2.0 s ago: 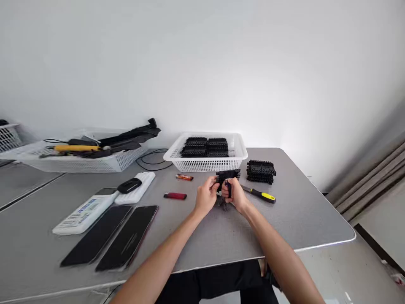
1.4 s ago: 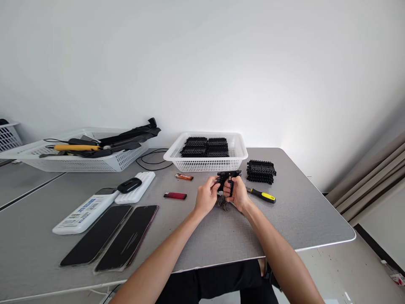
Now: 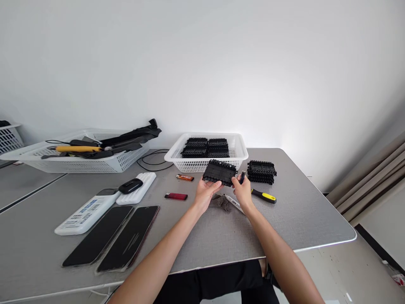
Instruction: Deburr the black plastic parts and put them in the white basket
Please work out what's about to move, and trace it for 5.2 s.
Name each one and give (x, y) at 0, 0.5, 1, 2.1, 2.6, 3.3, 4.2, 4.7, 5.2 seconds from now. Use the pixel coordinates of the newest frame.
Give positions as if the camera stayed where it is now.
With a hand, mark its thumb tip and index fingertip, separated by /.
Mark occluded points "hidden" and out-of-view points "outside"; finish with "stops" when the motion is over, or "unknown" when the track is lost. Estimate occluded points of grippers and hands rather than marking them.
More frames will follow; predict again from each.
black plastic part: (220, 173) (232, 176) (225, 174) (232, 177) (230, 176) (230, 176) (221, 170) (225, 176) (223, 175)
blue-handled deburring knife: (241, 179) (253, 177) (240, 181) (229, 192) (237, 185) (237, 185) (241, 179) (247, 178) (238, 184)
left hand: (221, 181)/(216, 173) (223, 182)/(222, 178) (216, 180)/(216, 176) (220, 184)/(224, 179) (218, 182)/(220, 178) (218, 182)/(220, 178) (218, 182)/(210, 177) (217, 178)/(220, 178) (218, 180)/(217, 178)
right hand: (232, 177)/(239, 181) (247, 173)/(249, 178) (240, 172)/(238, 180) (228, 184)/(228, 191) (238, 178)/(238, 184) (236, 179)/(237, 185) (231, 176)/(235, 179) (236, 176)/(237, 176) unknown

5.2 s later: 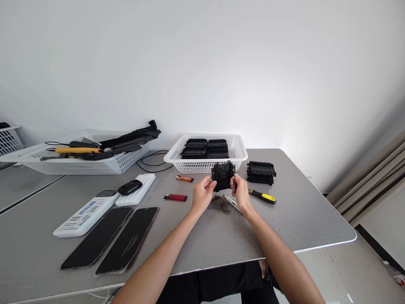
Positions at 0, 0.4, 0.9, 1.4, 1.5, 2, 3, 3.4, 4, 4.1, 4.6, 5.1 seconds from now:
black plastic part: (223, 176) (229, 176) (229, 177) (229, 177) (230, 177) (209, 170) (223, 171) (224, 169) (232, 175) (232, 175) (224, 171) (226, 173)
blue-handled deburring knife: (238, 185) (230, 190) (233, 188) (234, 188) (232, 188) (238, 187) (247, 177) (232, 189) (227, 195) (227, 195) (233, 189) (236, 189)
left hand: (217, 181)/(217, 179) (221, 185)/(221, 182) (221, 186)/(222, 182) (221, 186)/(222, 182) (221, 186)/(223, 183) (208, 176)/(206, 173) (216, 179)/(214, 172) (217, 180)/(213, 173) (221, 184)/(220, 180) (221, 184)/(220, 180) (216, 180)/(213, 174) (217, 180)/(214, 175)

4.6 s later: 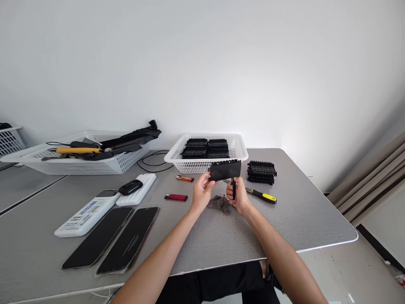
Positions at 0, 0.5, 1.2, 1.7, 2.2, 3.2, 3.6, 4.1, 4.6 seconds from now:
black plastic part: (225, 171) (226, 172) (214, 166) (216, 172) (221, 179) (211, 176) (215, 179) (219, 186) (218, 185)
metal file with yellow and black handle: (255, 193) (255, 193) (255, 193) (255, 193) (255, 193) (249, 193) (242, 178) (228, 188) (230, 186)
left hand: (216, 180)/(213, 174) (217, 180)/(214, 175) (207, 177)/(204, 173) (208, 179)/(205, 177) (207, 182)/(211, 175) (209, 179)/(200, 175) (211, 180)/(204, 176) (215, 184)/(210, 179) (214, 183)/(209, 178)
right hand: (233, 179)/(233, 188) (235, 181)/(235, 187) (232, 187)/(232, 185) (229, 185)/(228, 188) (233, 180)/(236, 184) (255, 195)/(253, 200) (247, 179)/(247, 186) (224, 185)/(234, 189) (227, 182)/(238, 188)

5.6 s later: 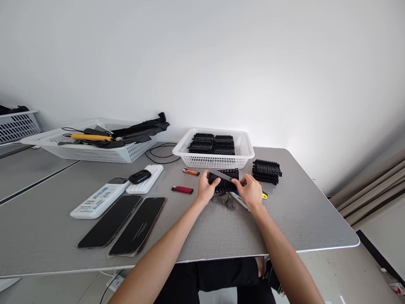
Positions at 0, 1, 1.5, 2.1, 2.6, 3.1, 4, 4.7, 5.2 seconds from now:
metal file with yellow and black handle: (237, 183) (241, 181) (237, 185) (240, 183) (244, 180) (246, 175) (248, 175) (252, 176) (244, 177)
left hand: (220, 178)/(215, 174) (220, 178)/(213, 174) (220, 179)/(215, 174) (220, 179)/(214, 174) (220, 178)/(213, 174) (226, 181)/(221, 177) (218, 172)/(219, 172) (231, 184)/(226, 174) (224, 176)/(215, 172)
right hand: (234, 179)/(243, 186) (238, 177)/(248, 186) (234, 181)/(243, 187) (237, 179)/(246, 186) (240, 177)/(249, 186) (233, 179)/(244, 174) (240, 176)/(241, 173) (242, 176)/(241, 173) (242, 175)/(243, 188)

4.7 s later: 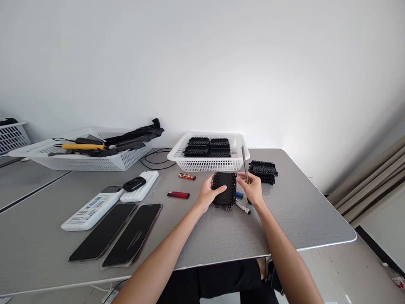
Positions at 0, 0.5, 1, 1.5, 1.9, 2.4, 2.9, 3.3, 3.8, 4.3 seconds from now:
black plastic part: (224, 189) (217, 182) (218, 182) (216, 182) (216, 181) (217, 181) (216, 181) (212, 181) (225, 184) (222, 183)
metal file with yellow and black handle: (247, 177) (239, 178) (227, 185) (237, 181) (230, 185) (228, 185) (240, 181) (237, 183) (244, 179) (242, 176)
left hand: (227, 186)/(222, 177) (219, 179)/(210, 175) (219, 181)/(212, 179) (217, 180)/(209, 179) (217, 180)/(208, 178) (218, 180)/(209, 180) (216, 179)/(206, 173) (210, 176)/(198, 172) (221, 180)/(212, 175) (219, 180)/(212, 177)
right hand: (237, 178)/(237, 175) (238, 177)/(240, 190) (226, 184)/(232, 198) (233, 179)/(238, 192) (229, 182)/(237, 195) (229, 183)/(237, 195) (237, 177)/(242, 190) (229, 185)/(236, 192) (236, 178)/(239, 184) (243, 174)/(242, 181)

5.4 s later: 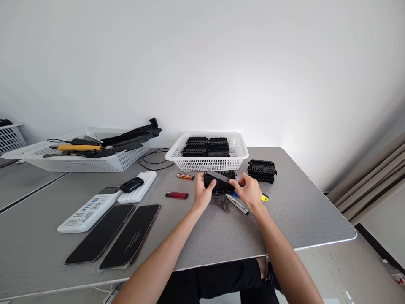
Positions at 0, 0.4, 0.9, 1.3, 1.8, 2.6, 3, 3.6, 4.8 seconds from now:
metal file with yellow and black handle: (235, 183) (240, 182) (245, 180) (245, 179) (246, 180) (238, 184) (233, 186) (242, 182) (243, 179)
right hand: (231, 179)/(242, 187) (234, 179)/(245, 186) (238, 176)/(249, 184) (239, 175)/(249, 184) (241, 175)/(250, 184) (234, 179)/(243, 187) (229, 181)/(239, 188) (236, 177)/(246, 186) (234, 177)/(238, 186)

